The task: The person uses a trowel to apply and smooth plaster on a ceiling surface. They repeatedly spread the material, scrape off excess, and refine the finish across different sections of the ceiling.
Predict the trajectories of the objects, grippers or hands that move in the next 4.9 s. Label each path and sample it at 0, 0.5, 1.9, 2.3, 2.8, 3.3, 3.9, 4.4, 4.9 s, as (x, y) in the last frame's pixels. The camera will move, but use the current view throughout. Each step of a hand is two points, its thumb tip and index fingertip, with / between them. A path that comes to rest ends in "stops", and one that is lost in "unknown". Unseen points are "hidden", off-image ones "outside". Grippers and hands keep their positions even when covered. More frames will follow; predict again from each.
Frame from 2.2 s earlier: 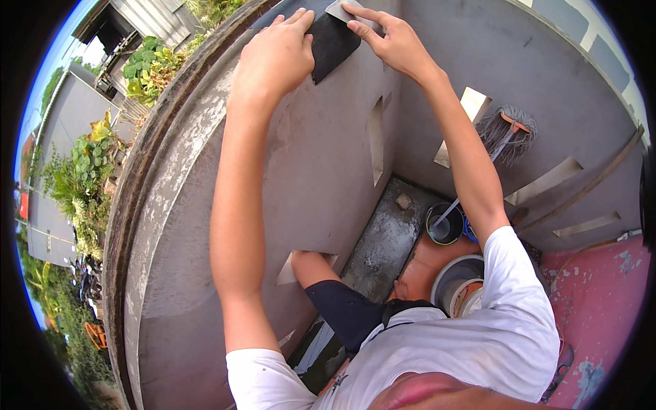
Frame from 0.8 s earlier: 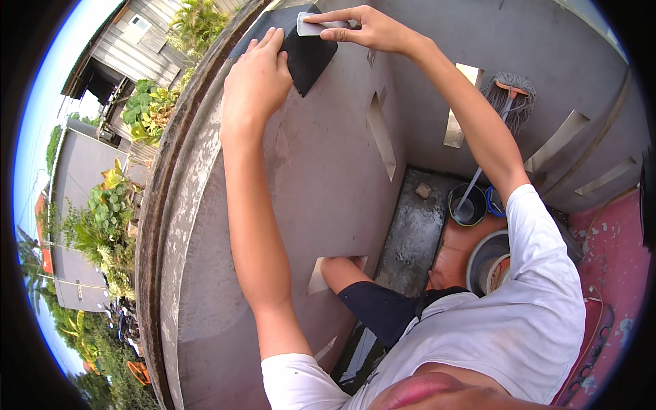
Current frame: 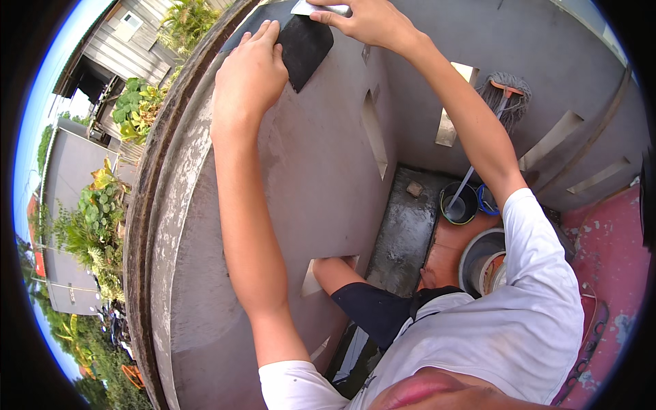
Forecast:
metal putty knife with cream handle: (320, 8) (320, 15) (312, 30) (313, 32) (315, 30) (318, 22) (307, 20) (300, 6) hidden
right hand: (315, 17)/(316, 0) (316, 24)/(317, 5) (309, 45)/(302, 23) (314, 48)/(298, 31) (317, 41)/(299, 23) (317, 33)/(298, 17) (317, 22)/(300, 12) (312, 6)/outside (304, 11)/outside

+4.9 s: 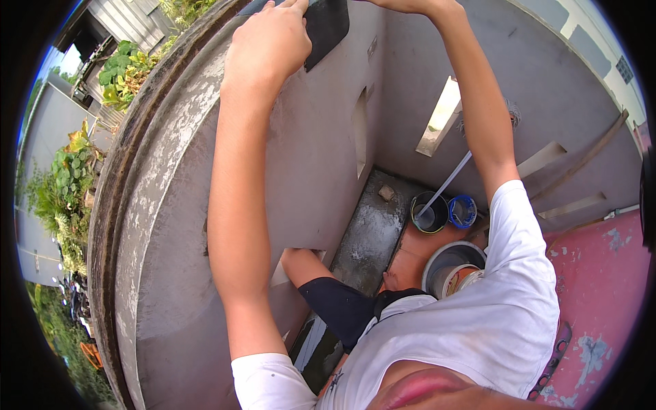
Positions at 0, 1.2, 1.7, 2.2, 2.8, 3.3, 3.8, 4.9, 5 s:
metal putty knife with cream handle: hidden hidden hidden hidden hidden hidden (475, 35) (447, 322) (445, 323)
left hand: (294, 19)/outside (298, 16)/outside (298, 19)/outside (293, 21)/outside (297, 17)/outside (296, 19)/outside (297, 22)/outside (423, 322)/(424, 292) (421, 325)/(423, 294)
right hand: outside outside outside outside (355, 9)/(338, 1) (350, 3)/outside (458, 42)/(471, 21) (461, 291)/(431, 336) (458, 292)/(429, 337)

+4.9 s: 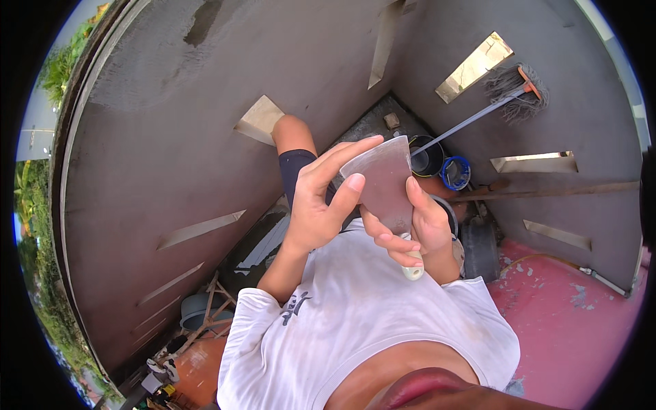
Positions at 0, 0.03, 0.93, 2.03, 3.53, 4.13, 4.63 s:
metal putty knife with cream handle: (387, 197) (385, 198) (251, 121) (228, 105) (209, 115) stops
left hand: (358, 176)/(374, 143) (355, 178)/(371, 144) (272, 163)/(301, 147) (249, 139)/(277, 145) (232, 148)/(257, 157) stops
right hand: (416, 168)/(364, 206) (413, 168)/(360, 206) (229, 105)/(235, 113) (198, 101)/(211, 113) (181, 103)/(190, 117) stops

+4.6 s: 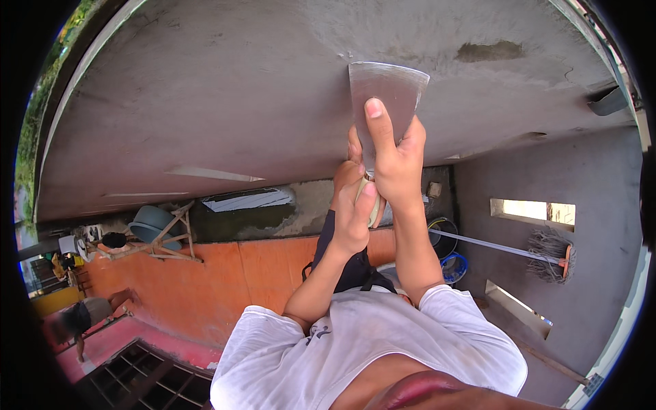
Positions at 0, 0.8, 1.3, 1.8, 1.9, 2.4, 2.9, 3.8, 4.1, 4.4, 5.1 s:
metal putty knife with cream handle: (381, 127) (360, 171) (412, 153) (374, 138) (365, 138) (361, 132) (401, 119) (410, 285) (402, 288) (397, 291) (450, 201)
left hand: (367, 182)/(377, 209) (362, 217)/(361, 216) (403, 223)/(383, 183) (368, 204)/(357, 180) (361, 205)/(350, 183) (354, 197)/(343, 173) (377, 183)/(380, 163) (376, 259)/(377, 263) (388, 264)/(396, 264) (385, 264)/(396, 263) (439, 236)/(441, 225)
right hand: (372, 91)/(360, 113) (363, 162)/(371, 149) (415, 138)/(377, 143) (377, 114)/(345, 140) (369, 116)/(339, 141) (369, 102)/(330, 132) (420, 99)/(372, 118) (419, 276)/(407, 276) (411, 282)/(400, 280) (407, 284)/(397, 282) (473, 202)/(479, 194)

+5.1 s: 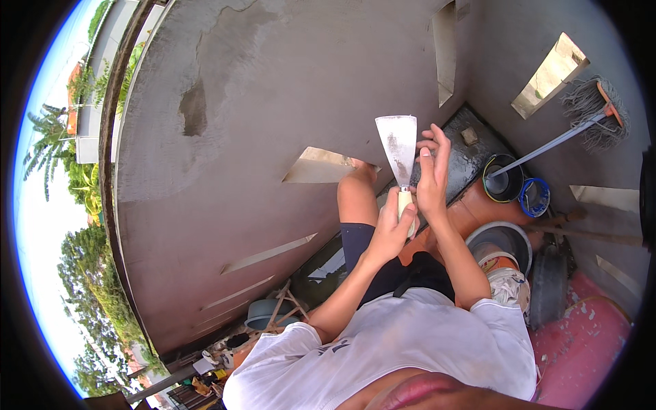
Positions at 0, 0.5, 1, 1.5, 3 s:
metal putty knife with cream handle: (401, 164) (303, 109) (286, 101) (297, 97) (312, 73)
left hand: (412, 205)/(413, 192) (323, 158)/(334, 142) (294, 159)/(300, 144) (303, 148)/(312, 136) (326, 116)/(340, 108)
right hand: (421, 147)/(426, 131) (268, 105)/(277, 96) (255, 85)/(260, 82) (271, 72)/(278, 69) (283, 46)/(292, 45)

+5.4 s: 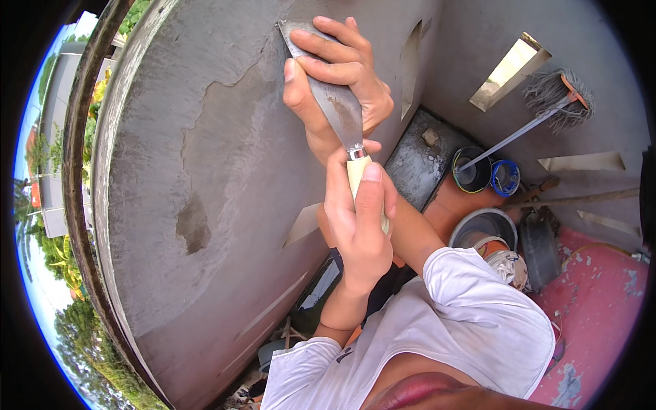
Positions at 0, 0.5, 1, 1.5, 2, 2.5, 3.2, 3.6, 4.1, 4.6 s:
metal putty knife with cream handle: (336, 108) (334, 116) (335, 112) (313, 71) (318, 101) (261, 294) (350, 285) (434, 267) (412, 276) (402, 307)
left hand: (367, 167)/(371, 145) (369, 172)/(373, 149) (368, 173)/(373, 150) (353, 142)/(365, 112) (364, 168)/(369, 137) (297, 304)/(290, 296) (370, 312)/(365, 298) (433, 302)/(430, 290) (415, 307)/(415, 299) (406, 326)/(418, 316)

